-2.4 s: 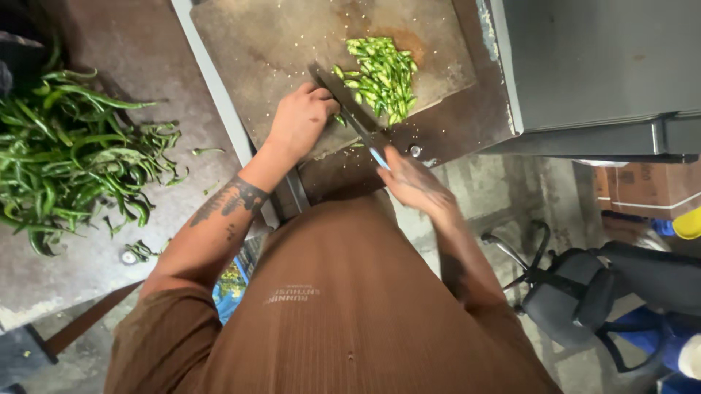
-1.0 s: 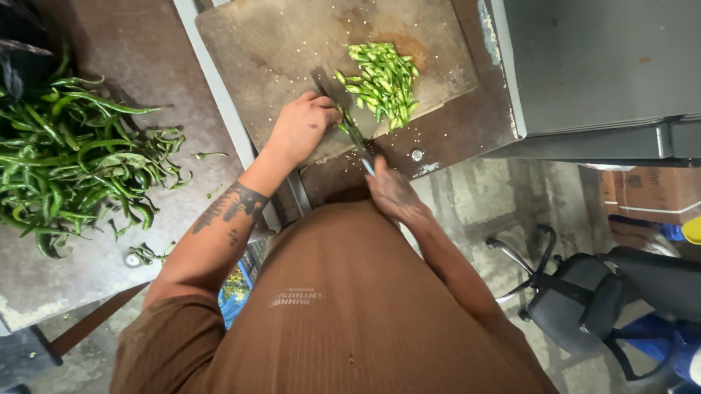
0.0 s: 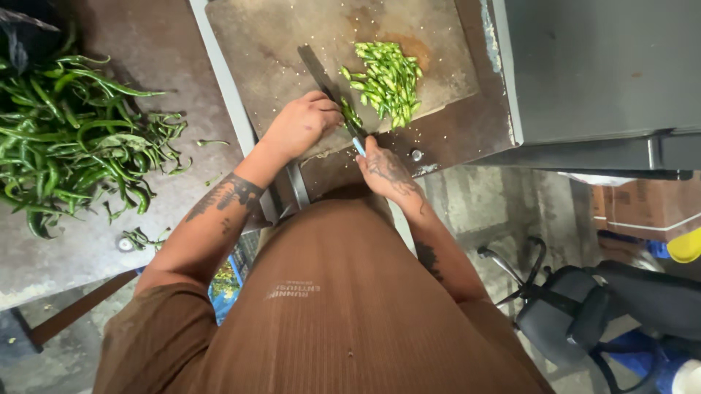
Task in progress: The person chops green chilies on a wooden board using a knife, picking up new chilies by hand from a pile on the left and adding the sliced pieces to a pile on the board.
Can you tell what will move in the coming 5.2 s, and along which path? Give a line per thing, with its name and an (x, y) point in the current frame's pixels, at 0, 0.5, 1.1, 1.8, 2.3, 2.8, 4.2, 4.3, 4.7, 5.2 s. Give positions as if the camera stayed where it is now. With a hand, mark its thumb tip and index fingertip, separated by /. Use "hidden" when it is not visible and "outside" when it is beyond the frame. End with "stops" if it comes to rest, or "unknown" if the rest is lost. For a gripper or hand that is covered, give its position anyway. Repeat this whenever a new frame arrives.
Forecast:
knife with light blue handle: (334, 103) (352, 134) (341, 115) (337, 108) (351, 120) (352, 123) (360, 139) (359, 138) (355, 137) (339, 108)
left hand: (332, 128)/(336, 123) (331, 124)/(335, 118) (328, 128)/(334, 123) (330, 129)/(333, 124) (269, 126)/(271, 122) unknown
right hand: (357, 161)/(367, 154) (372, 177)/(380, 170) (374, 174)/(385, 168) (364, 172)/(372, 168) (366, 172)/(371, 172) (367, 174)/(372, 172) (379, 186)/(387, 182) (377, 184)/(385, 179) (376, 182)/(383, 187) (369, 166)/(379, 159)

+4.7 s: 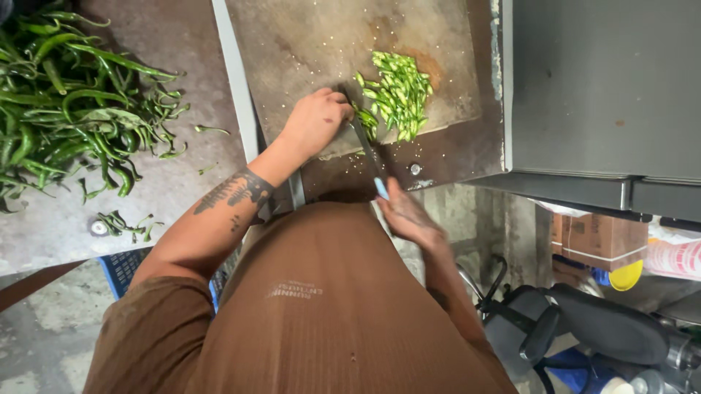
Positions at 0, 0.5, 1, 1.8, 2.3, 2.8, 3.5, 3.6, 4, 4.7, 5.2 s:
knife with light blue handle: (363, 141) (350, 110) (352, 117) (342, 111) (364, 142) (366, 147) (354, 124) (352, 125) (357, 127) stops
left hand: (339, 119)/(346, 119) (335, 124)/(341, 119) (334, 122)/(341, 122) (339, 128)/(345, 126) (332, 127)/(337, 125) (331, 128)/(339, 124) (167, 55)/(169, 57) (153, 56)/(157, 59) (163, 31)/(155, 4) (338, 116)/(348, 114) (340, 118)/(350, 117)
right hand: (378, 188)/(383, 194) (371, 172)/(382, 166) (376, 181)/(384, 178) (363, 173)/(374, 166) (390, 191)/(400, 186) (384, 193)/(392, 188) (365, 179)/(372, 179) (365, 179)/(372, 179) (372, 177)/(376, 179) (385, 179)/(390, 179) (385, 184)/(392, 180)

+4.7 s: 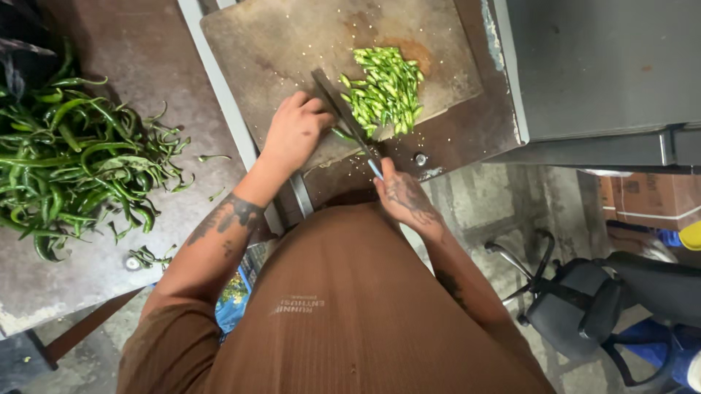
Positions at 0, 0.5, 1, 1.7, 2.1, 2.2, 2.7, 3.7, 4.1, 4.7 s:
knife with light blue handle: (348, 125) (349, 128) (362, 141) (340, 124) (341, 129) (369, 157) (355, 144) (339, 114) (343, 118) (349, 115)
left hand: (320, 126)/(330, 121) (323, 127)/(332, 123) (322, 129)/(330, 124) (317, 130)/(324, 124) (325, 140)/(335, 135) (326, 140)/(334, 137) (326, 141)/(330, 138) (335, 131)/(337, 128) (132, 126)/(112, 134) outside
right hand: (381, 178)/(386, 177) (381, 184)/(389, 178) (383, 182)/(391, 173) (373, 178)/(382, 170) (383, 184)/(390, 175) (388, 194)/(393, 180) (382, 188)/(390, 181) (364, 174)/(373, 169) (369, 172)/(375, 169) (369, 169)/(378, 165)

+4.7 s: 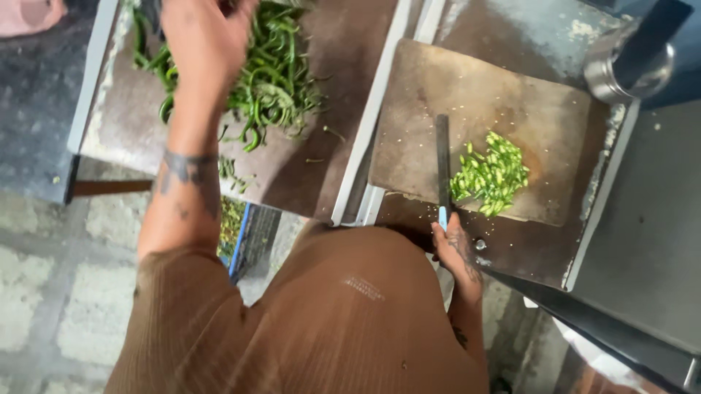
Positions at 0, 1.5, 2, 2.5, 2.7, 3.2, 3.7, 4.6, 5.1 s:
knife with light blue handle: (442, 174) (448, 180) (443, 199) (447, 208) (441, 172) (441, 163) (443, 180) (443, 214) (437, 199)
green chili: hidden (436, 168) (442, 187) (442, 185) (440, 186) stops
left hand: (239, 7)/(235, 6) (416, 155)/(425, 150) (432, 169)/(439, 175) (434, 171)/(440, 176) (431, 173)/(438, 177) (430, 172)/(437, 176) (430, 177)/(437, 175) (424, 176)/(433, 177) (424, 176)/(433, 176)
right hand: (432, 223)/(439, 225) (442, 233)/(451, 234) (447, 257)/(457, 256) (448, 252)/(456, 251) (435, 229)/(444, 229) (437, 227)/(445, 226) (443, 234)/(452, 233) (444, 255)/(453, 251) (438, 247)/(446, 246)

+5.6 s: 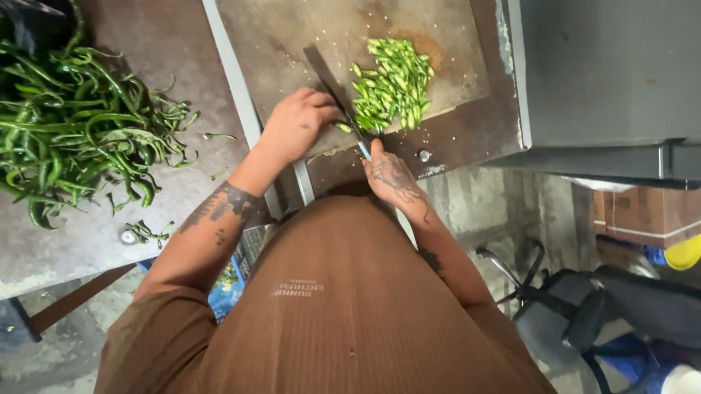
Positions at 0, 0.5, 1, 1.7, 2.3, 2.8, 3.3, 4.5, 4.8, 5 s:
knife with light blue handle: (341, 104) (337, 109) (336, 109) (406, 84) (359, 112) (351, 125) (374, 109) (346, 106) (348, 128) (355, 128)
pile of sliced green chilies: (394, 84) (394, 84) (394, 84) (414, 74) (399, 59) stops
green chili: hidden hidden hidden hidden hidden (140, 83) (307, 105) (343, 120) stops
left hand: (325, 127)/(337, 117) (328, 128)/(331, 126) (329, 128)/(330, 126) (169, 149)/(159, 139) (18, 129)/(32, 139) (148, 101)/(124, 70) (304, 96)/(313, 85) (328, 117)/(339, 114) (329, 120)/(336, 118) (328, 121)/(335, 120)
right hand: (365, 162)/(375, 154) (365, 168)/(375, 160) (361, 167)/(371, 160) (416, 137)/(427, 144) (377, 167)/(379, 163) (373, 176)/(379, 174) (390, 170)/(396, 170) (369, 173)/(380, 170) (369, 182)/(378, 175) (375, 177)/(385, 175)

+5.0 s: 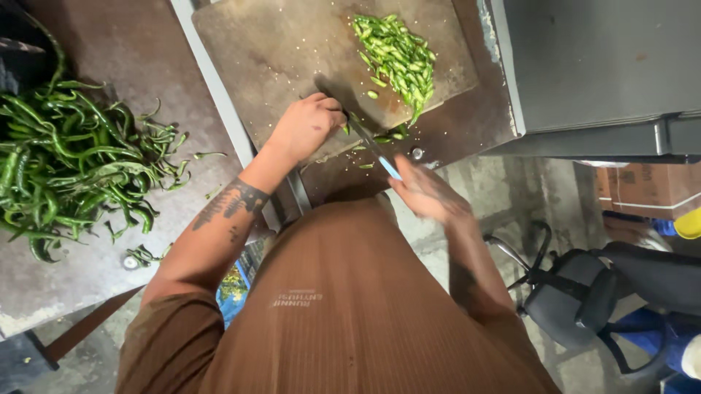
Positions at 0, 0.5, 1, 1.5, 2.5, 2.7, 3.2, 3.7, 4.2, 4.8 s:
knife with light blue handle: (360, 131) (338, 108) (338, 114) (342, 115) (367, 143) (330, 114) (335, 107) (358, 111) (354, 116) (362, 102)
green chili: (345, 127) (340, 128) (339, 126) (341, 125) (329, 118) (331, 123) hidden hidden hidden hidden
green chili: hidden hidden hidden hidden hidden hidden hidden hidden (63, 77) (322, 116)
left hand: (334, 127)/(340, 126) (327, 125)/(335, 117) (321, 127)/(332, 123) (326, 130)/(332, 125) (314, 125)/(322, 120) (317, 128)/(324, 123) (322, 127)/(328, 118) (113, 116)/(105, 122) (82, 84)/(60, 89) (297, 118)/(306, 107)
right hand: (385, 177)/(394, 174) (366, 165)/(375, 158) (375, 174)/(383, 163) (377, 171)/(386, 162) (397, 186)/(403, 176) (372, 167)/(378, 153) (363, 167)/(369, 160) (377, 164)/(382, 162) (375, 167)/(382, 165) (386, 162)/(392, 160)

